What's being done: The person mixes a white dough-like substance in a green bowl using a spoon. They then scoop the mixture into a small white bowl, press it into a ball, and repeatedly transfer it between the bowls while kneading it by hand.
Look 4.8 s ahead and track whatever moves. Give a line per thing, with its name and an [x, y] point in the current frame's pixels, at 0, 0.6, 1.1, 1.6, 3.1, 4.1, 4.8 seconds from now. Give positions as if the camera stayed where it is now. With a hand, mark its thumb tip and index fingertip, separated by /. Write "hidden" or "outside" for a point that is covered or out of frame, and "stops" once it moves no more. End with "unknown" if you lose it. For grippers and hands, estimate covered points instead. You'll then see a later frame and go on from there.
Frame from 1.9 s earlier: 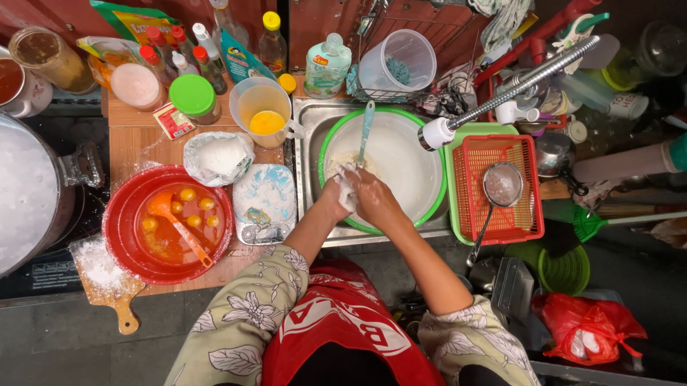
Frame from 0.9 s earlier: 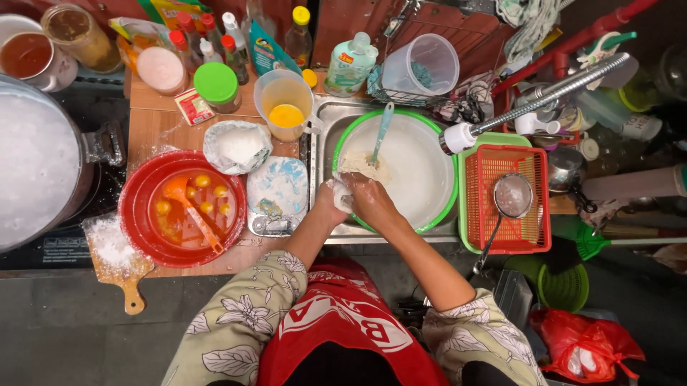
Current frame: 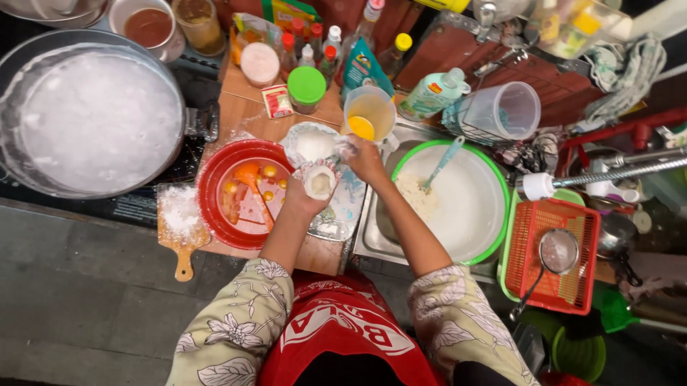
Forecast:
white dough piece: [320, 183] [289, 166] [295, 163] [340, 176] [416, 194] [420, 197] [415, 195]
left hand: [313, 162]/[319, 160] [283, 143]/[290, 138] [289, 137]/[296, 133] [342, 152]/[347, 149] [416, 172]/[428, 180] [415, 173]/[434, 179] [407, 176]/[421, 183]
right hand: [341, 149]/[339, 138] [310, 167]/[305, 156] [310, 148]/[312, 150] [373, 162]/[373, 142] [431, 207]/[426, 178] [434, 200]/[442, 178] [427, 210]/[425, 184]

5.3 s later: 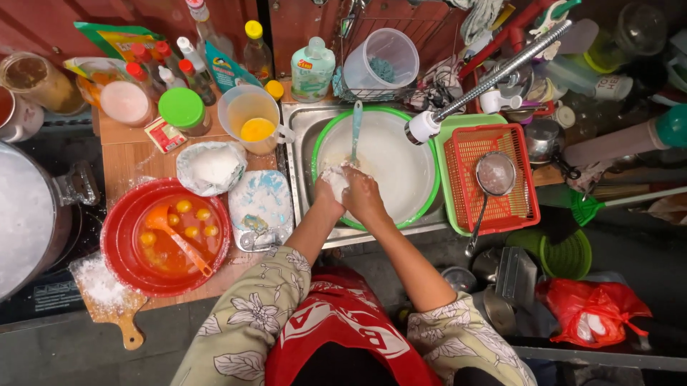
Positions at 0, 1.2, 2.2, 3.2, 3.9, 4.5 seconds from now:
white dough piece: [337, 183] [321, 194] [188, 184] [258, 176] [337, 170] [358, 156]
left hand: [327, 161]/[345, 160] [316, 173]/[325, 171] [168, 166]/[174, 157] [243, 157]/[251, 148] [336, 153]/[344, 150] [346, 124]/[368, 125]
right hand: [349, 190]/[342, 169] [325, 196]/[311, 180] [227, 180]/[223, 170] [281, 156]/[279, 144] [347, 171]/[339, 157] [361, 153]/[360, 135]

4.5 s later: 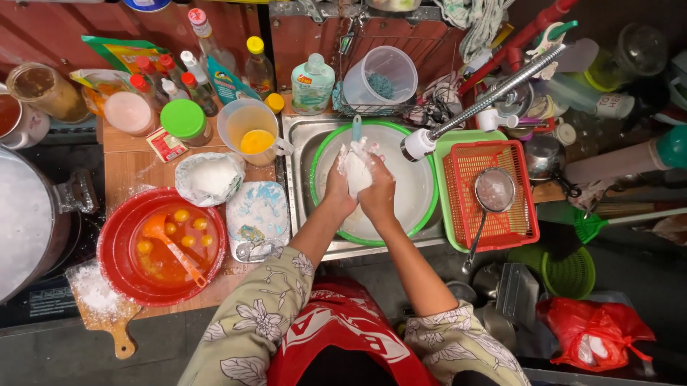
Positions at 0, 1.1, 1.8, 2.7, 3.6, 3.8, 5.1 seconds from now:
white dough piece: [357, 173] [346, 178] [339, 191] [343, 196] [330, 201] [331, 201] [179, 212]
left hand: [346, 140]/[369, 142] [338, 153]/[353, 158] [334, 171]/[351, 174] [334, 175]/[351, 173] [328, 178]/[340, 176] [326, 178]/[336, 175] [152, 202]/[162, 188]
right hand: [360, 170]/[360, 152] [352, 185]/[342, 155] [353, 195]/[343, 180] [350, 199]/[345, 181] [328, 196]/[325, 191] [329, 196]/[322, 192] [208, 270]/[198, 253]

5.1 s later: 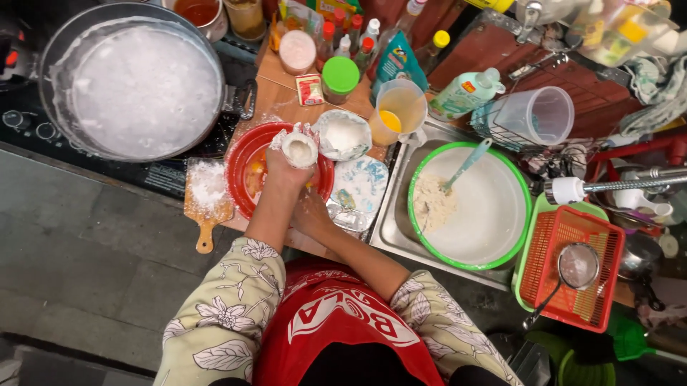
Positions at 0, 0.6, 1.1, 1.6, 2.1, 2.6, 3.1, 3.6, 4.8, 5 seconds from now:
white dough piece: [299, 150] [275, 150] [266, 150] [269, 151] [271, 154] [267, 156] [258, 155] [264, 161] [281, 163] [280, 164]
orange plastic ladle: hidden [291, 179] [307, 179] [306, 182] [306, 203] [315, 191] [321, 170] [329, 151] [299, 139] [299, 140]
egg yolk: hidden hidden hidden hidden [291, 208] [299, 196] [303, 174] [313, 155] [276, 149] [281, 161]
left hand: [284, 131]/[296, 124] [261, 135]/[273, 127] [247, 136]/[262, 129] [253, 140]/[266, 130] [257, 148]/[269, 136] [254, 147]/[266, 137] [241, 147]/[254, 136] [249, 154]/[261, 146] [269, 151]/[280, 140] [270, 145]/[279, 135]
right hand: [290, 212]/[287, 192] [307, 186]/[305, 172] [343, 193]/[338, 188] [344, 199]/[337, 187] [335, 206]/[329, 196] [342, 190]/[346, 187] [354, 168]/[363, 175] [371, 154]/[383, 159] [344, 162]/[345, 149] [343, 161]/[344, 153]

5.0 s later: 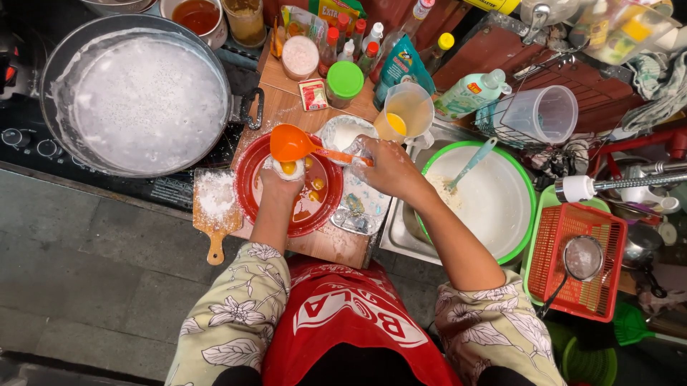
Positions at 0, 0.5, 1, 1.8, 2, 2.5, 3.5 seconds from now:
white dough piece: [288, 169] [250, 164] [297, 157] [382, 178] [394, 182] [408, 189] [415, 190]
orange plastic ladle: [316, 149] [327, 157] [314, 195] [309, 189] stops
egg yolk: [289, 167] [250, 163] [297, 156] [383, 177] [394, 181] [405, 189] [411, 191]
left hand: [278, 151]/[286, 140] [235, 161]/[249, 151] [283, 149]/[298, 140] [374, 154]/[387, 153] [388, 159]/[399, 159] [404, 169]/[415, 170] [404, 168]/[420, 171]
right hand: [357, 166]/[356, 158] [366, 175]/[365, 173] [340, 207]/[329, 197] [400, 193]/[396, 157] [407, 199]/[403, 163] [415, 197]/[414, 174] [425, 198]/[423, 172]

